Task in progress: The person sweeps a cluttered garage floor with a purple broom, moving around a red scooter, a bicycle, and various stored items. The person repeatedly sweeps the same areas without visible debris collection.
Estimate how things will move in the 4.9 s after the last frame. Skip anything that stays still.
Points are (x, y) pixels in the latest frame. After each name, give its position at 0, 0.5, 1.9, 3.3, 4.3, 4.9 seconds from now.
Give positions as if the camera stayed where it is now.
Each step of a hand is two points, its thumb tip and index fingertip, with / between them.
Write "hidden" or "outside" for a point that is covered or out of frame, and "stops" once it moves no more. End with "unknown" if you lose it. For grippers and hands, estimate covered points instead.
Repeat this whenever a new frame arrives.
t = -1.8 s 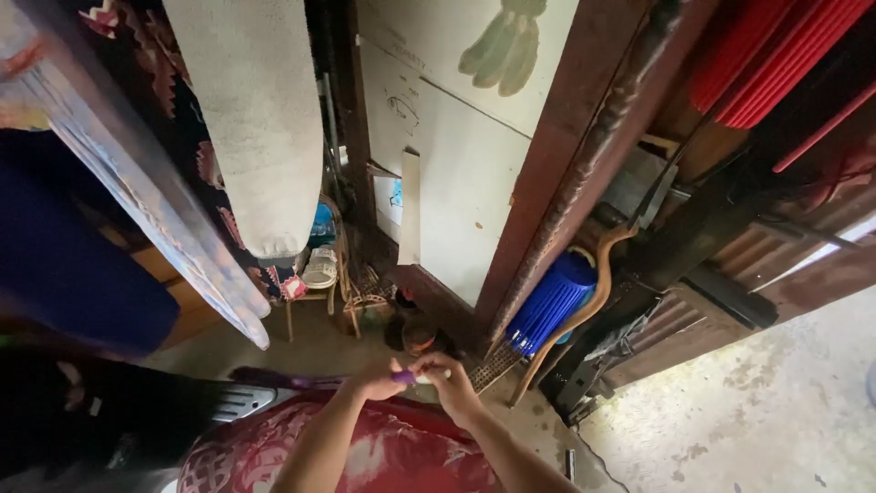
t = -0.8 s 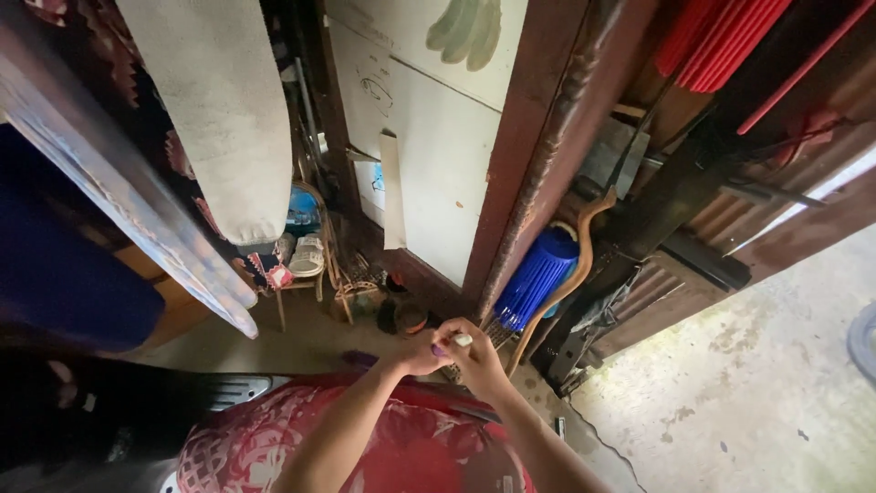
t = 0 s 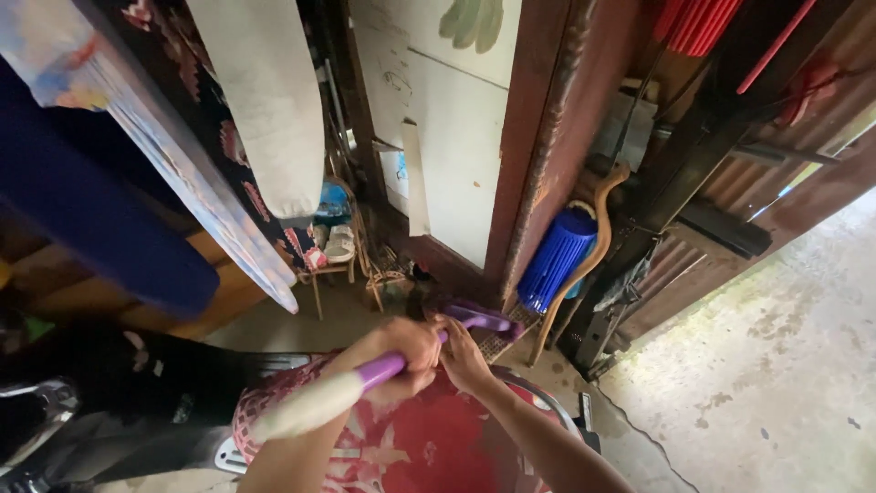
purple broom: (441, 337) (439, 395) outside outside outside outside
left hand: (435, 370)/(417, 375) (359, 469)/(331, 456) outside outside outside outside
right hand: (444, 348)/(434, 322) (458, 384)/(454, 376) outside outside outside outside

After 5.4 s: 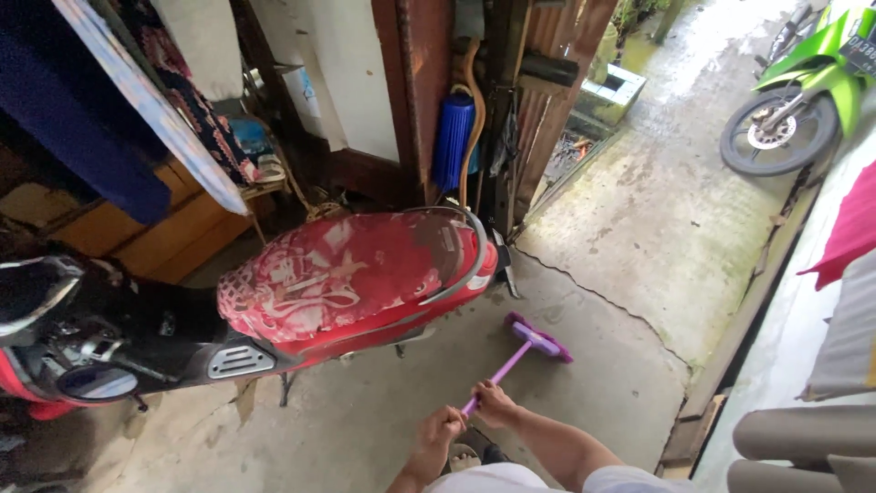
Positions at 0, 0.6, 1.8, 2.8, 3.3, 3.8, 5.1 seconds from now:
purple broom: (497, 378) (465, 380) (337, 444) (370, 439) (365, 430) (418, 418) (407, 427)
left hand: (456, 423)/(460, 431) (459, 405)/(450, 424) (290, 481)/outside (339, 455)/(317, 489) (328, 471)/outside (348, 441)/(346, 475) (346, 465)/outside
right hand: (469, 405)/(469, 398) (437, 406)/(441, 407) (311, 477)/(304, 474) (335, 457)/(346, 469) (345, 457)/(353, 462) (406, 430)/(399, 433) (391, 444)/(388, 449)

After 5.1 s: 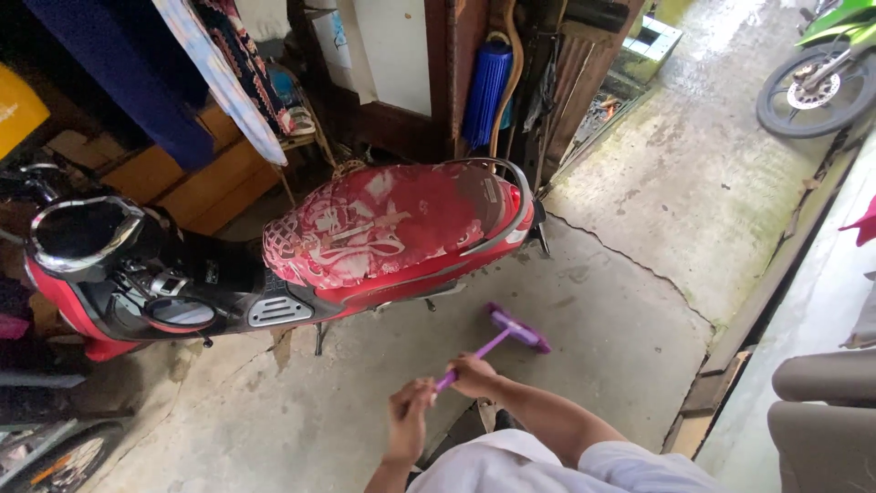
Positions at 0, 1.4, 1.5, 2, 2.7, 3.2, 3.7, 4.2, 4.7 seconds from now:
purple broom: (474, 357) (411, 385) (392, 401) (269, 485) (407, 386) (323, 470) (349, 427) outside outside
left hand: (429, 384)/(422, 411) (379, 437)/(368, 466) (351, 463)/(349, 481) outside (367, 431)/(349, 466) outside (334, 477)/outside outside outside
right hand: (451, 376)/(448, 381) (403, 407)/(401, 411) (385, 424)/(379, 429) outside (394, 409)/(401, 414) outside (348, 453)/(347, 449) outside outside

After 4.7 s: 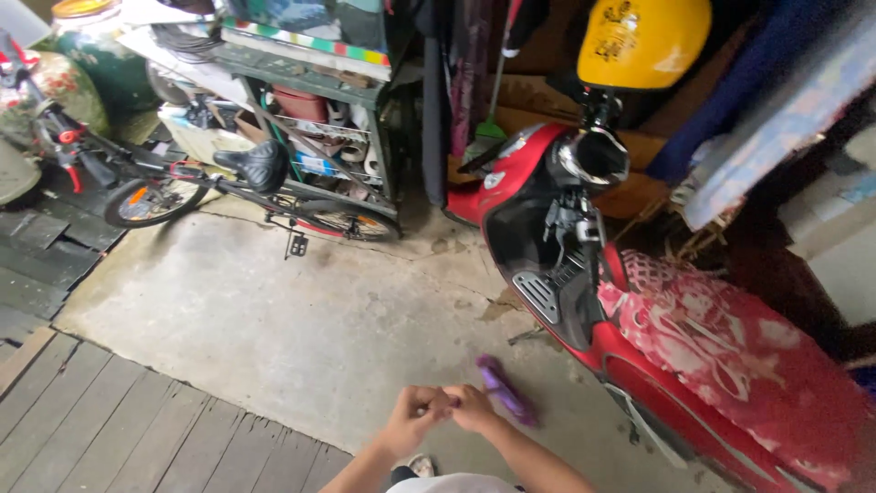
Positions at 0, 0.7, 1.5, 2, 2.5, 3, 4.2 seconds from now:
purple broom: (474, 397) (442, 390) (472, 386) (413, 367) (425, 342) (372, 329) (345, 297)
left hand: (451, 407)/(423, 417) (419, 403)/(388, 415) (438, 390)/(406, 401) (421, 380)/(386, 397) (411, 377)/(397, 392) (345, 354)/(324, 370) (309, 330)/(278, 340)
right hand: (444, 406)/(438, 395) (417, 398)/(419, 405) (448, 399)/(445, 399) (382, 388)/(397, 391) (411, 371)/(405, 372) (363, 360)/(358, 362) (351, 331)/(348, 322)

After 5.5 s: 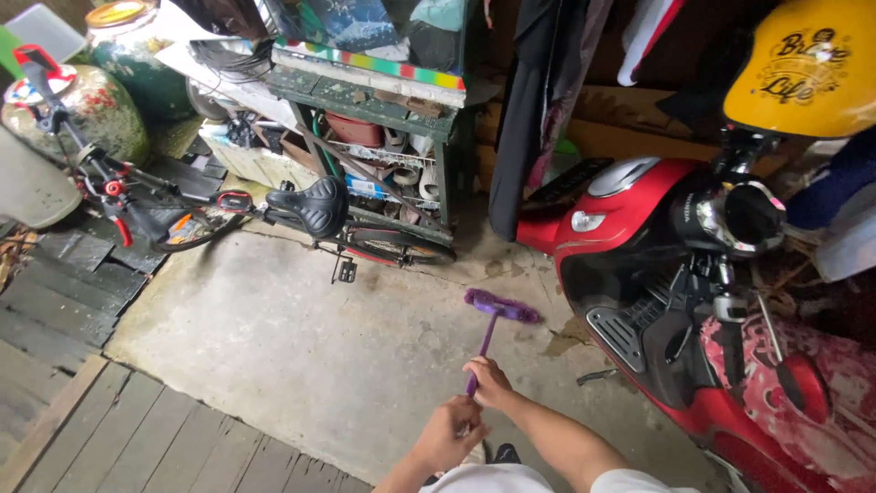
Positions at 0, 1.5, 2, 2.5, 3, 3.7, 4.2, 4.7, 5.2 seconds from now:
purple broom: (482, 357) (420, 347) (384, 345) (423, 332) (353, 354) (394, 338) (350, 354) (398, 331) (373, 347)
left hand: (486, 428)/(471, 435) (395, 397)/(361, 403) (343, 383)/(311, 395) (401, 393)/(381, 399) (302, 383)/(276, 401) (360, 381)/(331, 391) (308, 372)/(280, 393) (367, 362)/(347, 379) (342, 381)/(304, 391)
right hand: (475, 379)/(465, 371) (406, 375)/(397, 372) (374, 374)/(364, 379) (420, 360)/(416, 347) (342, 384)/(333, 380) (392, 368)/(381, 358) (334, 381)/(343, 379) (382, 354)/(385, 356) (368, 376)/(365, 375)

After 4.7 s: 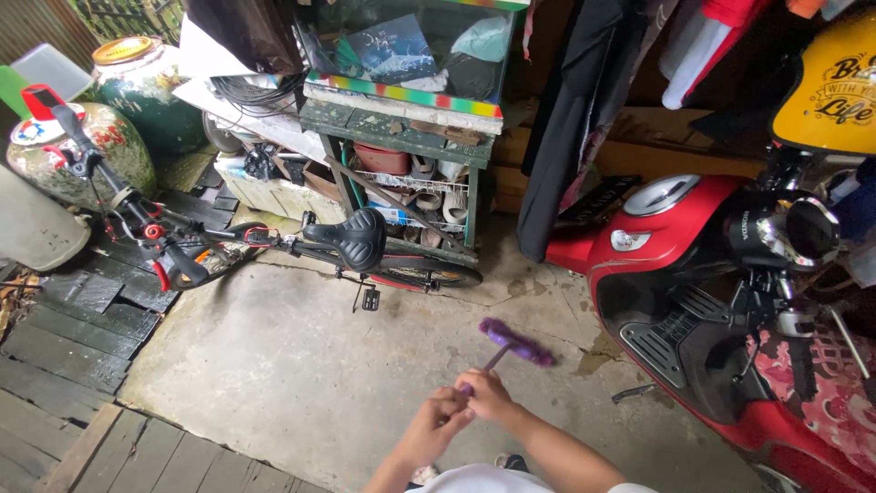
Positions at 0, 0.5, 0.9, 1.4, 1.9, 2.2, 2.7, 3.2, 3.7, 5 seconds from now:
purple broom: (483, 371) (468, 392) (459, 404) (476, 387) (423, 416) (420, 402) (445, 382) (335, 435) (364, 402) (358, 345)
left hand: (473, 410)/(453, 430) (464, 436)/(425, 450) (448, 425)/(416, 448) (474, 429)/(448, 443) (425, 439)/(421, 459) (404, 431)/(398, 463) (410, 420)/(428, 441) (307, 465)/outside (326, 443)/(322, 474) (321, 358)/(312, 390)
right hand: (457, 394)/(460, 396) (452, 420)/(449, 420) (442, 425)/(449, 419) (471, 411)/(467, 409) (404, 444)/(405, 440) (397, 434)/(395, 436) (435, 404)/(425, 400) (328, 461)/(336, 466) (363, 425)/(360, 430) (356, 383)/(351, 389)

